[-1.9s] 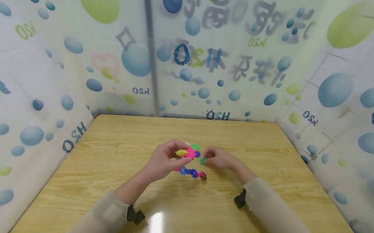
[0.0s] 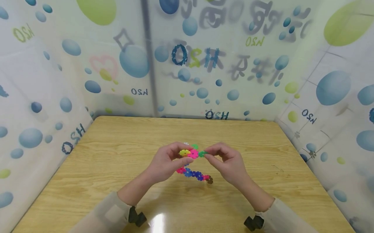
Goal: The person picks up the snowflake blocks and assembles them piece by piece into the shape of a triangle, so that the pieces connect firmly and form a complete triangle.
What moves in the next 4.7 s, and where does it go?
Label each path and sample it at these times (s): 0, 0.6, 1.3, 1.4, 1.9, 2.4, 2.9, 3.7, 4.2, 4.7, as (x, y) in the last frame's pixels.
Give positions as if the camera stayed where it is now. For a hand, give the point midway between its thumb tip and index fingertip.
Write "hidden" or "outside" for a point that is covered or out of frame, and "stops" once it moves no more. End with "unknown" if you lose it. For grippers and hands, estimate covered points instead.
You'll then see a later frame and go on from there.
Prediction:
dark green snowflake block: (202, 154) (201, 154) (199, 153) (198, 153) (199, 153) (197, 154) (197, 154) (191, 153) stops
right hand: (202, 155) (201, 155) (199, 156) (198, 156) (199, 155) (198, 156) (198, 155) (197, 152) (194, 153) (200, 157)

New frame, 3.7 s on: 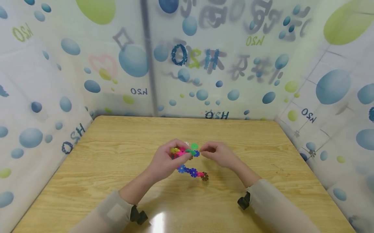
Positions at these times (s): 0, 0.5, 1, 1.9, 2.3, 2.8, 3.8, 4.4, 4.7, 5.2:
right hand: (198, 152) (194, 153) (200, 157) (202, 153) (201, 152) (200, 151) (198, 152) (202, 147) (200, 145) (194, 145)

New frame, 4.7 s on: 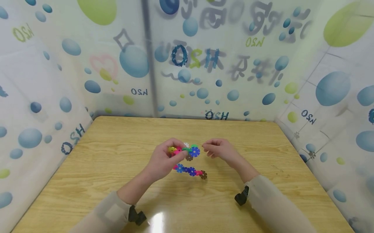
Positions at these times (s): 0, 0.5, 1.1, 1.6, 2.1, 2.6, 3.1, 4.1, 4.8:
light green snowflake block: (194, 146) hidden hidden hidden (200, 147) (206, 147) (208, 148) (204, 153) (204, 154)
right hand: (200, 146) (194, 145) (192, 146) (194, 148) (196, 148) (204, 146) (206, 148) (203, 154) (202, 155)

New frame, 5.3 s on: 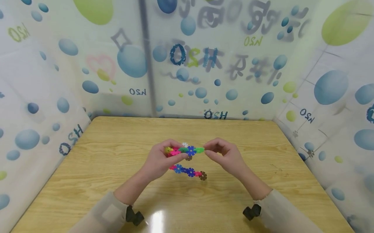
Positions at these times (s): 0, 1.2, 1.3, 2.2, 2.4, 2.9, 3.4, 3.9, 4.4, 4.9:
brown snowflake block: (189, 158) (189, 158) (189, 158) (196, 159) (202, 157) (213, 153) (211, 153) (210, 153) (210, 152) (209, 150)
right hand: (202, 150) (186, 156) (185, 156) (195, 157) (201, 155) (211, 151) (210, 150) (208, 151) (207, 151) (208, 147)

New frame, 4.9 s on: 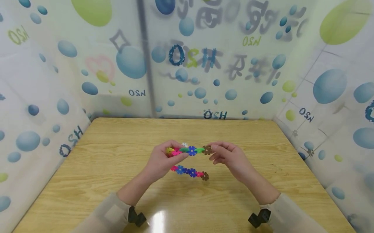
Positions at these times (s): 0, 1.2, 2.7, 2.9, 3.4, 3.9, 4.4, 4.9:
multicolored snowflake block assembly: (181, 170) (184, 166) (195, 172) (195, 174) (192, 177) (193, 177) (192, 178) (189, 177)
dark green snowflake block: (185, 150) (175, 139) (181, 155) (180, 157) hidden hidden hidden hidden
blue snowflake block: (192, 151) (182, 137) (186, 153) (184, 155) (182, 158) (180, 161) hidden hidden
light green snowflake block: (200, 150) (189, 134) (189, 145) (188, 148) (182, 153) (182, 154) (181, 156) (178, 156)
brown snowflake block: (207, 150) (197, 131) (194, 139) (193, 142) (185, 147) (186, 148) (184, 150) (180, 150)
left hand: (183, 153) (174, 141) (185, 151) (187, 154) (189, 154) (192, 160) (192, 158) (189, 160)
right hand: (207, 147) (201, 161) (205, 148) (203, 149) (199, 152) stops

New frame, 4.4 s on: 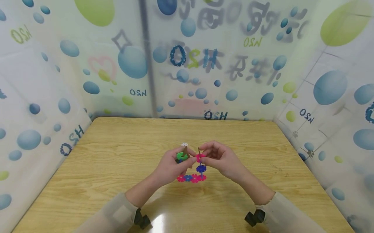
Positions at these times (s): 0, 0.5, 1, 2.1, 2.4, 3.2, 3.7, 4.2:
multicolored snowflake block assembly: (193, 178) (190, 177) (186, 177) (184, 178) (186, 179) (192, 180) (193, 181) (194, 182)
light green snowflake block: (182, 156) (178, 156) (173, 157) (173, 157) (176, 159) (185, 159) stops
brown snowflake block: (185, 150) (181, 150) (177, 150) (177, 152) (181, 153) (190, 155) (192, 155) (192, 157)
white snowflake block: (185, 144) (185, 144) (185, 144) (187, 147) (195, 152) (205, 145) (199, 150) (196, 151)
left hand: (193, 158) (189, 159) (184, 159) (185, 160) (188, 161) (196, 163) (198, 165) (199, 165)
right hand: (197, 155) (197, 152) (188, 148) (185, 148) (191, 152) (204, 144) (198, 150) (195, 151)

